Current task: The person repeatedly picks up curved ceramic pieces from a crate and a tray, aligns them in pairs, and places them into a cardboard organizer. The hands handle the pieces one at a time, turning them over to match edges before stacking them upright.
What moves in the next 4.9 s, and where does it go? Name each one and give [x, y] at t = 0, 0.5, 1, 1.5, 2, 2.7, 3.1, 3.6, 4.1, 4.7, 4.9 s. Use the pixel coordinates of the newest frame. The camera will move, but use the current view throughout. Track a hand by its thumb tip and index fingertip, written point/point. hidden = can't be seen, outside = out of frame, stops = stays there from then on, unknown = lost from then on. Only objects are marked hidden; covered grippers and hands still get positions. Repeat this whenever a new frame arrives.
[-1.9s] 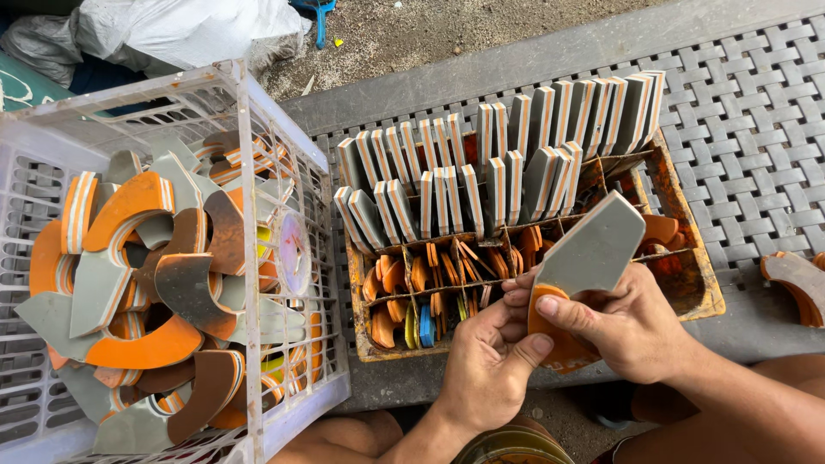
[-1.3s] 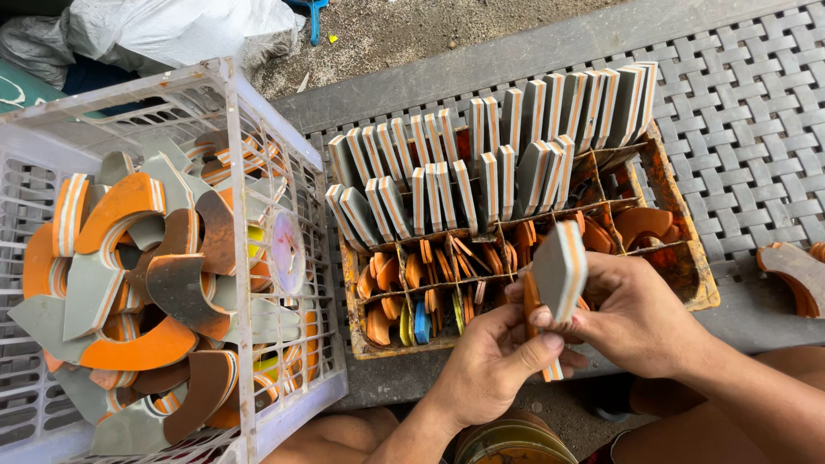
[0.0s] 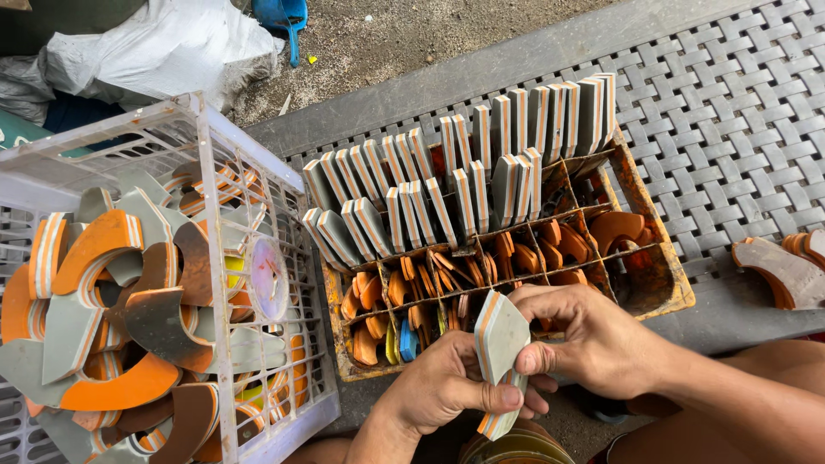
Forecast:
gray laminated curved piece: [500, 351] [426, 251] [436, 250] [444, 250] [447, 250] [444, 257] [471, 260] [483, 261] [481, 258] [472, 255] [460, 249]
thin orange curved piece: [615, 227] [615, 226] [616, 225] [616, 224] [592, 255] [520, 253] [498, 305] [496, 319] [496, 318] [487, 299] [477, 296]
left hand: [520, 395]/[545, 365] [462, 277]/[475, 252] [466, 283]/[481, 263] [465, 282]/[482, 261] [457, 287]/[483, 267] [464, 291]/[486, 272] [483, 299]/[502, 293] [487, 302]/[502, 286] [494, 315]/[508, 285] [488, 308]/[506, 281] [479, 304]/[495, 278]
right hand: [517, 363]/[501, 350] [602, 246]/[594, 232] [612, 244]/[602, 222] [615, 239]/[619, 206] [658, 213]/[639, 207] [530, 255]/[519, 216] [503, 302]/[503, 271] [501, 298]/[495, 276] [502, 292]/[491, 277] [492, 294]/[479, 258] [494, 365]/[474, 249]

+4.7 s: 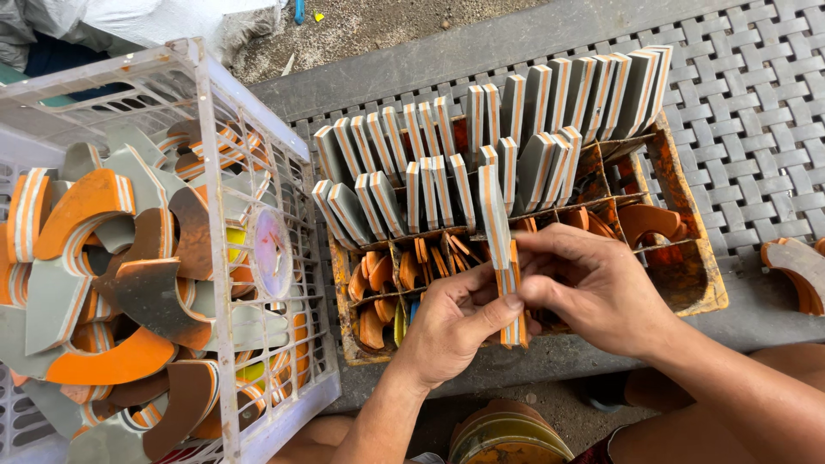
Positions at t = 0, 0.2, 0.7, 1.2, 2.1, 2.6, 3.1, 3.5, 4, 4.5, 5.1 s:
gray laminated curved piece: [498, 241] [484, 234] [484, 240] [521, 241] [534, 238] [583, 369] [567, 396] [559, 416] [103, 269] [189, 386] [189, 386]
thin orange curved piece: [520, 290] [508, 286] [510, 298] [530, 308] [564, 352] [590, 385] [577, 460] [430, 386] [177, 258] hidden hidden
left hand: [514, 299]/[531, 271] [504, 294]/[520, 267] [505, 308]/[524, 292] [537, 335]/[519, 329] [545, 321]/[515, 295] [597, 405]/[583, 369] [593, 401]/[603, 407] [560, 380]/[574, 406] [255, 305]/[181, 257] [410, 330]/[356, 273] [515, 303]/[515, 288]
right hand: [519, 284]/[503, 244] [516, 359]/[500, 235] [533, 348]/[503, 250] [552, 292]/[547, 279] [537, 300]/[560, 305] [609, 410]/[589, 344] [574, 438]/[585, 379] [567, 454]/[575, 397] [730, 195]/[715, 204] [680, 193]/[688, 180] [576, 188]/[568, 121]

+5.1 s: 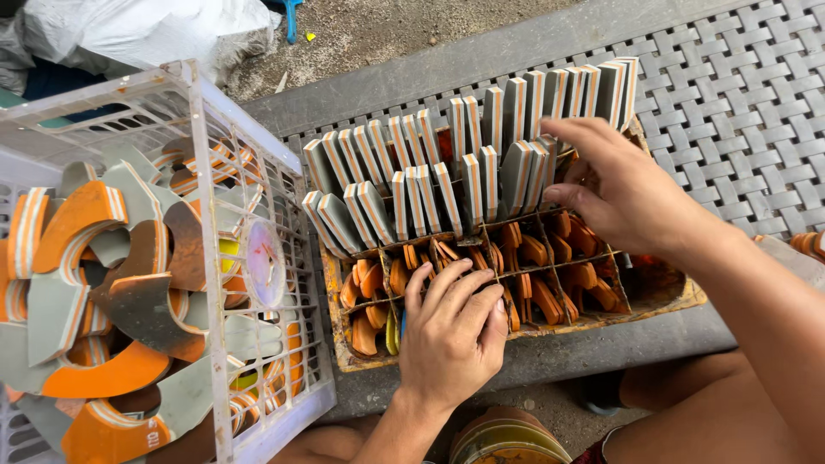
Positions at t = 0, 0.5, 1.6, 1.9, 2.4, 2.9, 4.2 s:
gray laminated curved piece: [548, 168] [562, 154] [448, 240] [465, 246] [504, 260] [492, 261] [487, 258]
thin orange curved piece: [622, 223] [622, 223] [621, 214] [556, 266] [523, 286] [549, 289] [543, 274]
left hand: [500, 305]/[499, 291] [489, 306]/[489, 292] [461, 265]/[488, 238] [480, 275]/[505, 249] [511, 299]/[523, 270] [500, 295]/[525, 273] [495, 293]/[522, 276]
right hand: [552, 192]/[541, 129] [580, 149]/[573, 111] [652, 205]/[671, 198] [593, 249]/[587, 226] [529, 281]/[527, 260] [559, 273]/[563, 260] [581, 358]/[608, 335]

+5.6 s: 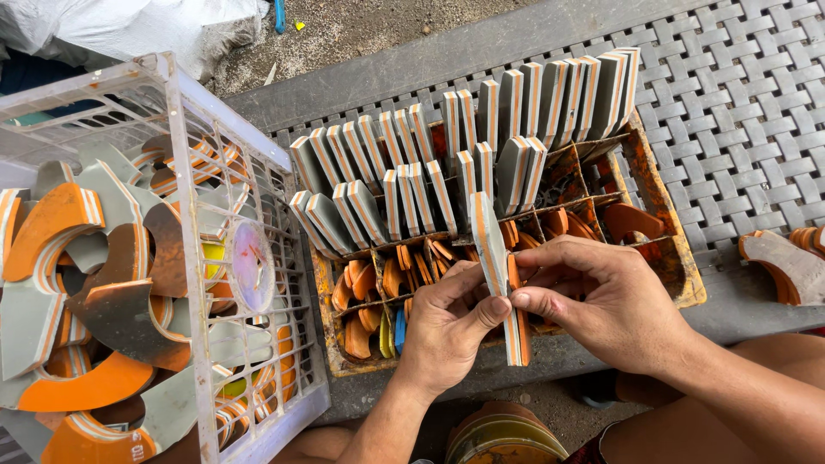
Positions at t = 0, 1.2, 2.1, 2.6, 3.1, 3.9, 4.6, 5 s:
gray laminated curved piece: [494, 262] [505, 249] [510, 255] [508, 250] [466, 247] [470, 247] [490, 259] [512, 241]
thin orange curved piece: [517, 294] [520, 266] [522, 271] [521, 266] [504, 292] [509, 292] [517, 297] [530, 312]
left hand: [506, 306]/[516, 278] [522, 308]/[518, 246] [522, 310]/[523, 249] [519, 308]/[521, 251] [504, 301]/[507, 248] [507, 301]/[522, 267] [520, 318]/[534, 282] [516, 318]/[525, 287]
right hand: [525, 300]/[518, 268] [519, 281]/[516, 252] [519, 288]/[518, 267] [520, 285]/[512, 258] [532, 378]/[498, 220] [522, 357]/[495, 241] [519, 299]/[513, 277] [543, 289]/[533, 265]

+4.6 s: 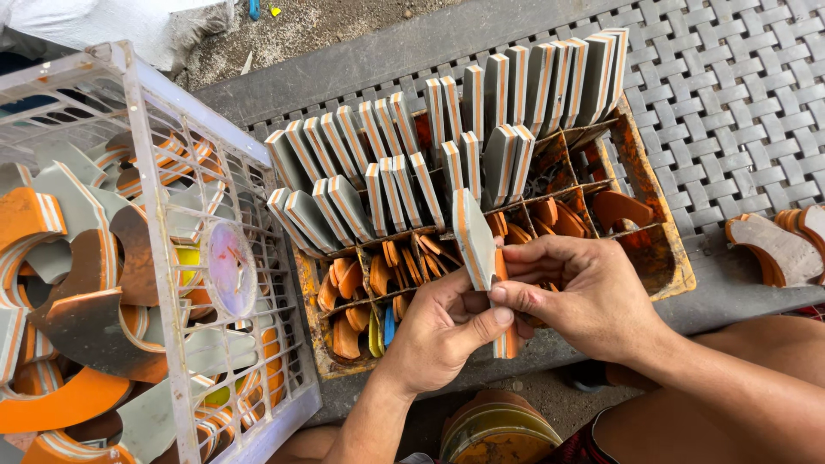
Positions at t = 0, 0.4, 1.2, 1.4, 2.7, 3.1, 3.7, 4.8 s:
gray laminated curved piece: [477, 251] [499, 232] [542, 222] [540, 220] [505, 296] [531, 340] [418, 213] [453, 223]
thin orange curved piece: [505, 290] [519, 305] [521, 303] [514, 292] [498, 289] [517, 341] [411, 248] [445, 275]
left hand: [508, 312]/[522, 274] [504, 312]/[513, 279] [538, 366]/[504, 276] [555, 325]/[501, 262] [498, 313]/[480, 306] [543, 382]/[517, 333] [442, 281]/[450, 240] [471, 310]/[484, 257]
right hand: [508, 291]/[501, 269] [532, 281]/[522, 256] [552, 296]/[566, 283] [537, 294]/[551, 288] [529, 295]/[520, 266] [553, 335]/[530, 300] [633, 198]/[653, 194] [622, 218]/[639, 230]

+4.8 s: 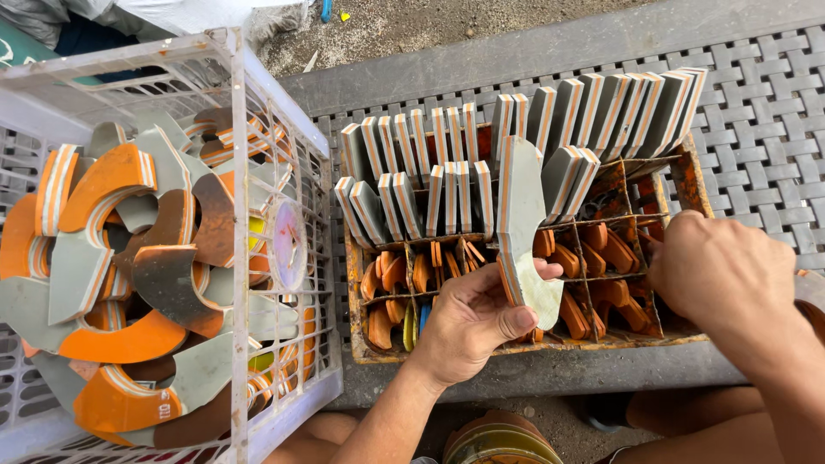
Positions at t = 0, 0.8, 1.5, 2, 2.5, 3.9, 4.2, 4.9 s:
gray laminated curved piece: [521, 232] [522, 230] [554, 230] [564, 231] [551, 230] [578, 259] [578, 258] [562, 264]
thin orange curved piece: [505, 281] [504, 273] [548, 290] [555, 290] [526, 281] [558, 307] [554, 299] [547, 306]
thin orange curved piece: hidden [644, 247] [602, 277] [607, 281] [594, 305] [601, 343] [590, 344] [584, 350]
left hand: [530, 317]/[544, 269] [528, 309]/[543, 264] [581, 331]/[566, 272] [587, 335]/[577, 280] [550, 329]/[567, 292] [559, 311]/[585, 316] [556, 311]/[580, 314] [557, 318]/[575, 322]
right hand: [677, 254]/[693, 268] [686, 281]/[655, 249] [583, 301]/[585, 269] [572, 305]/[571, 266] [614, 284]/[632, 275] [573, 296]/[585, 300] [572, 297]/[583, 299] [562, 301]/[573, 301]

